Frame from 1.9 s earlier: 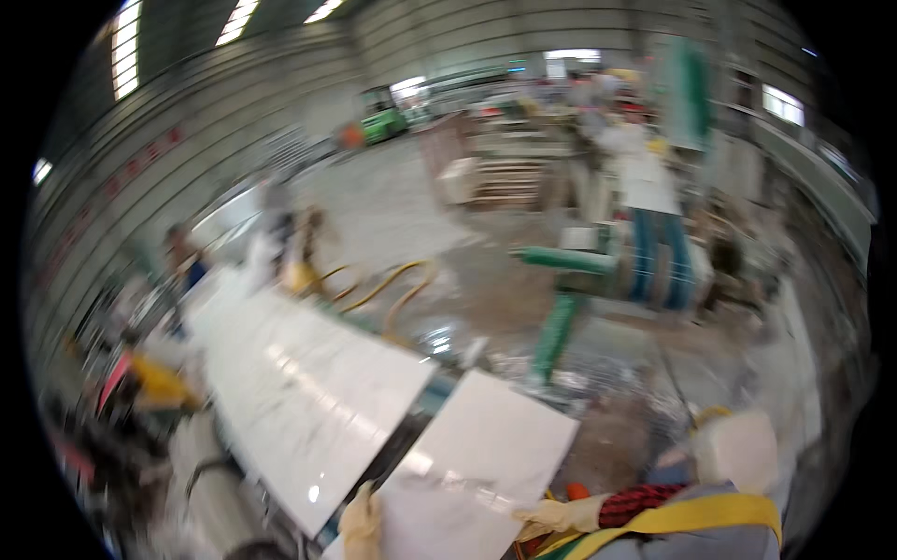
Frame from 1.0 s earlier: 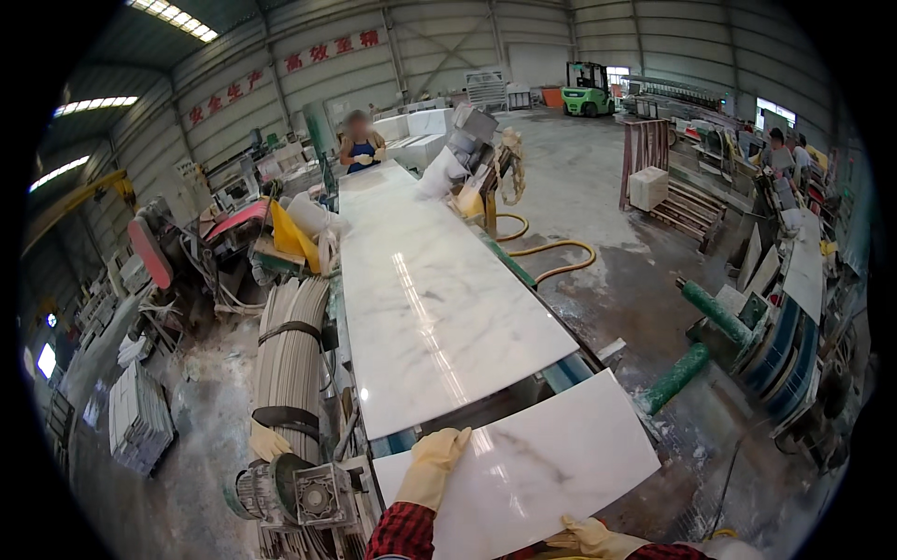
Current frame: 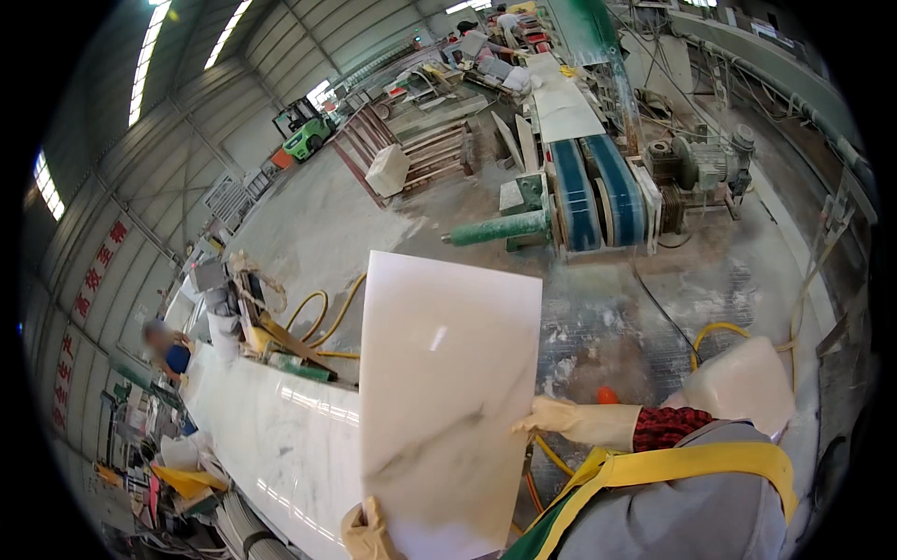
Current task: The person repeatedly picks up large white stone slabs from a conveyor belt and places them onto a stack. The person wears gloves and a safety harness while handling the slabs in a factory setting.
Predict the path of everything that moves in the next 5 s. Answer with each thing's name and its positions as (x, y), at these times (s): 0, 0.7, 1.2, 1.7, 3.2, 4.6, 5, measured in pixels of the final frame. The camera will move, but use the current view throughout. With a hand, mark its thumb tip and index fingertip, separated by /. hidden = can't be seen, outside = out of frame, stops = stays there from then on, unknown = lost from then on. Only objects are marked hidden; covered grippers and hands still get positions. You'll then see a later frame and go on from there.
white marble slab with a dark diagonal vein: (446, 403) (589, 221) (602, 224) (592, 210) (587, 164) stops
left hand: (369, 499)/(369, 505) (535, 266)/(544, 284) (554, 275)/(552, 293) (557, 274)/(563, 284) (567, 247)/(579, 262) (563, 225)/(570, 233) (561, 228)/(573, 237)
right hand: (512, 428)/(502, 427) (617, 223)/(616, 226) (649, 255)/(644, 251) (649, 285)/(646, 294) (636, 252)/(628, 265) (627, 230)/(620, 246) (629, 236)/(620, 249)

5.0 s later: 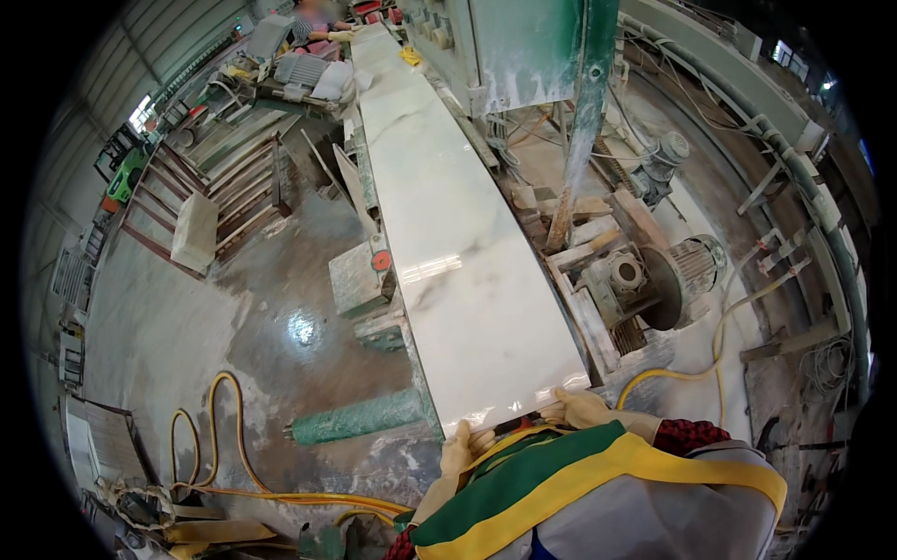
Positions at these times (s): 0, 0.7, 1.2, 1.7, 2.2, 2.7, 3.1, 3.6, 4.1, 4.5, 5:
white marble slab with a dark diagonal vein: (484, 308) (480, 305) (490, 314) (493, 311) (479, 310) (475, 318) (469, 310) (455, 307) stops
left hand: (460, 422)/(480, 427) (472, 416)/(485, 419) (424, 485)/(437, 483) (447, 506)/(438, 492) (433, 491)/(442, 488) outside outside outside outside outside outside
right hand: (556, 387)/(544, 402) (559, 379)/(556, 398) (463, 384)/(457, 352) (461, 379)/(452, 347) (506, 376)/(494, 359) (509, 364)/(490, 359) (504, 354)/(487, 345) (459, 432)/(447, 416) outside outside outside

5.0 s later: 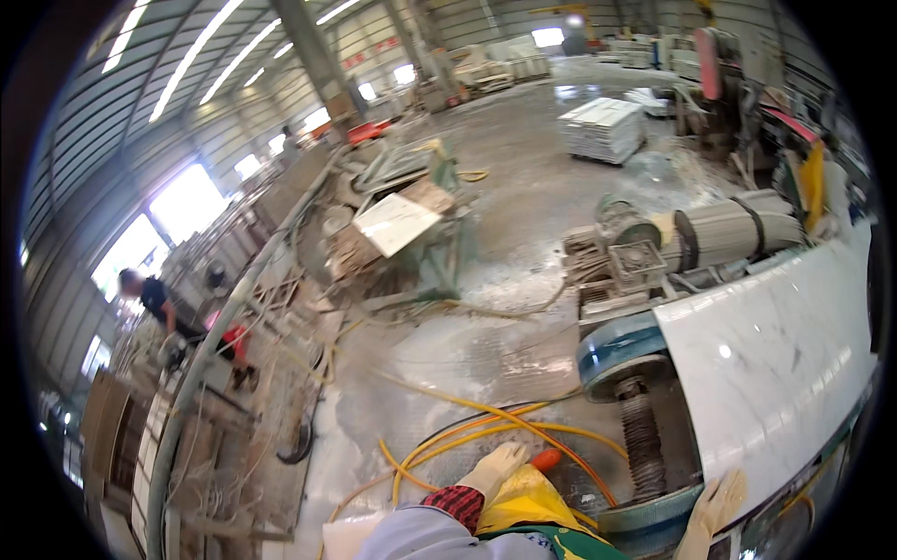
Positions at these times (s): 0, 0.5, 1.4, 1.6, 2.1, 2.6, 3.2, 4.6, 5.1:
left hand: (521, 458)/(523, 448) (657, 359)/(668, 344) (677, 336)/(687, 323) (670, 337)/(681, 324) (674, 338)/(685, 323) (674, 339)/(684, 326) (674, 338)/(684, 324) (668, 341)/(679, 326) (665, 341)/(677, 327)
right hand: (718, 483)/(738, 470) (717, 499)/(735, 492) (724, 493)/(743, 486) (726, 491)/(744, 485) (723, 502)/(742, 493) (724, 506)/(742, 495) (721, 514)/(738, 505) stops

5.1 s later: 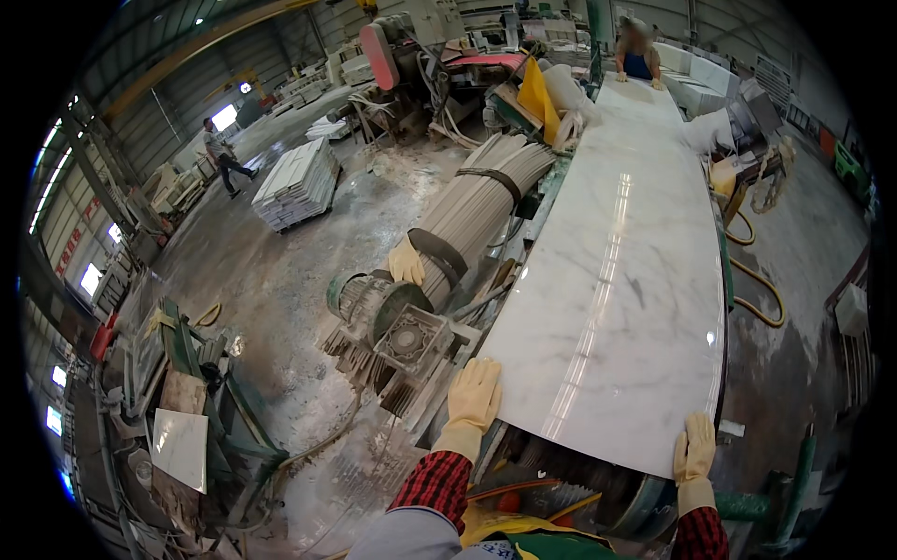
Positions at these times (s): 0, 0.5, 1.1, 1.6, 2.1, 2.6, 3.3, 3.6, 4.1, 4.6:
left hand: (499, 387)/(498, 365) (497, 389)/(496, 368) (495, 391)/(494, 373) (494, 394)/(494, 375) (492, 396)/(491, 378) (491, 398)/(490, 384) (485, 400)/(484, 387) stops
right hand: (685, 437)/(691, 418) (684, 440)/(691, 421) (683, 443)/(690, 425) (683, 446)/(690, 428) (682, 449)/(689, 429) (681, 453)/(689, 433) (677, 453)/(685, 434) (679, 458)/(687, 436) (678, 459)/(686, 438) (667, 488)/(678, 469)

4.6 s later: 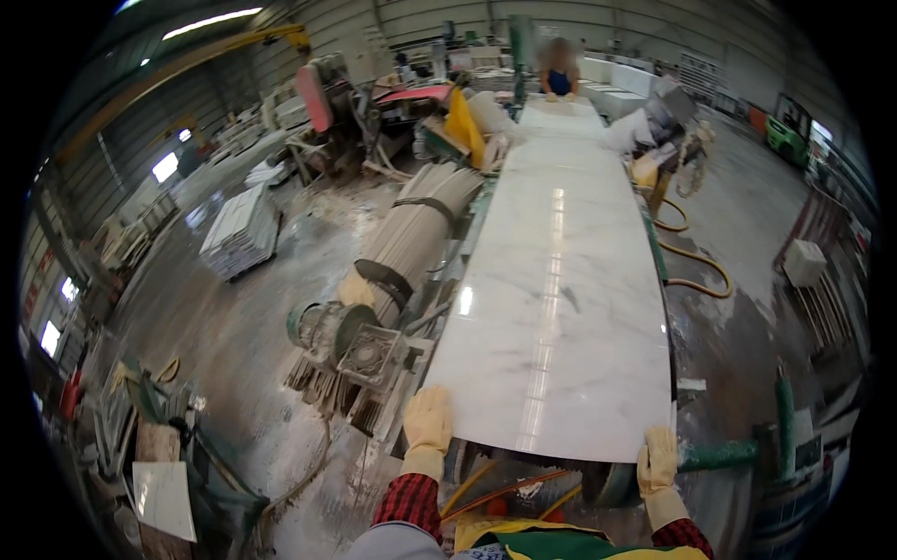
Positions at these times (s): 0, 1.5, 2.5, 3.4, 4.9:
white marble slab with gray mottling: (549, 398) (550, 399) (548, 442) (548, 451) (554, 456)
left hand: (448, 406)/(446, 394) (462, 421)/(461, 397) (472, 406)/(474, 380) (450, 413)/(449, 382) (510, 408)/(521, 371)
right hand: (644, 451)/(650, 432) (578, 438)/(572, 434) (580, 493)/(567, 487) (558, 511)/(541, 509) (553, 507)/(539, 506)

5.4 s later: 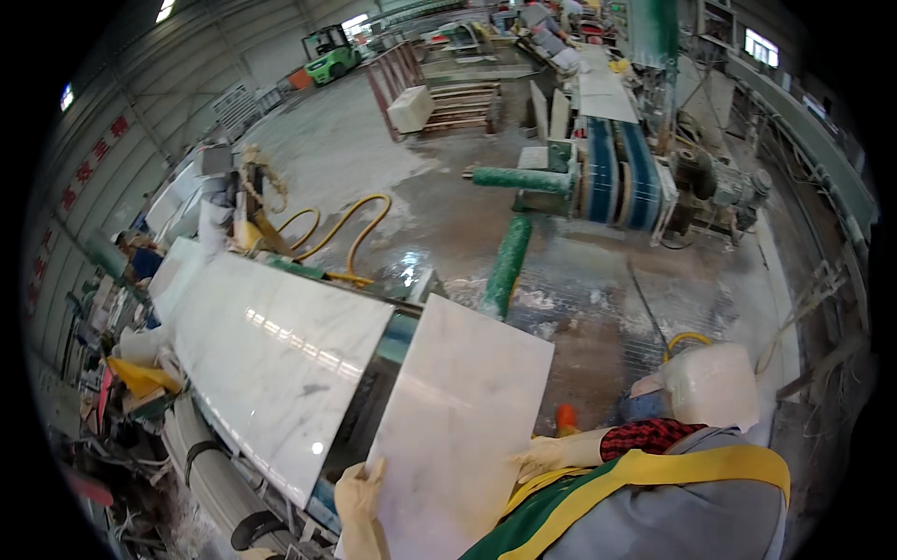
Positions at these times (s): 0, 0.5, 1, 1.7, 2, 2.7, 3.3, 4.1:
white marble slab with gray mottling: (455, 427) (477, 301) (588, 198) (617, 212) (618, 204) (615, 164) stops
left hand: (381, 464)/(367, 481) (390, 342)/(383, 370) (539, 205)/(538, 227) (573, 209)/(567, 228) (578, 200)/(575, 217) (584, 196)/(586, 210) (613, 194)/(624, 211) (601, 199)/(613, 214)
right hand: (507, 458)/(499, 465) (534, 333)/(525, 331) (624, 196)/(622, 203) (655, 222)/(653, 222) (663, 257)/(654, 270) (662, 207)/(663, 222) (664, 211)/(658, 229) (656, 219)/(644, 234)

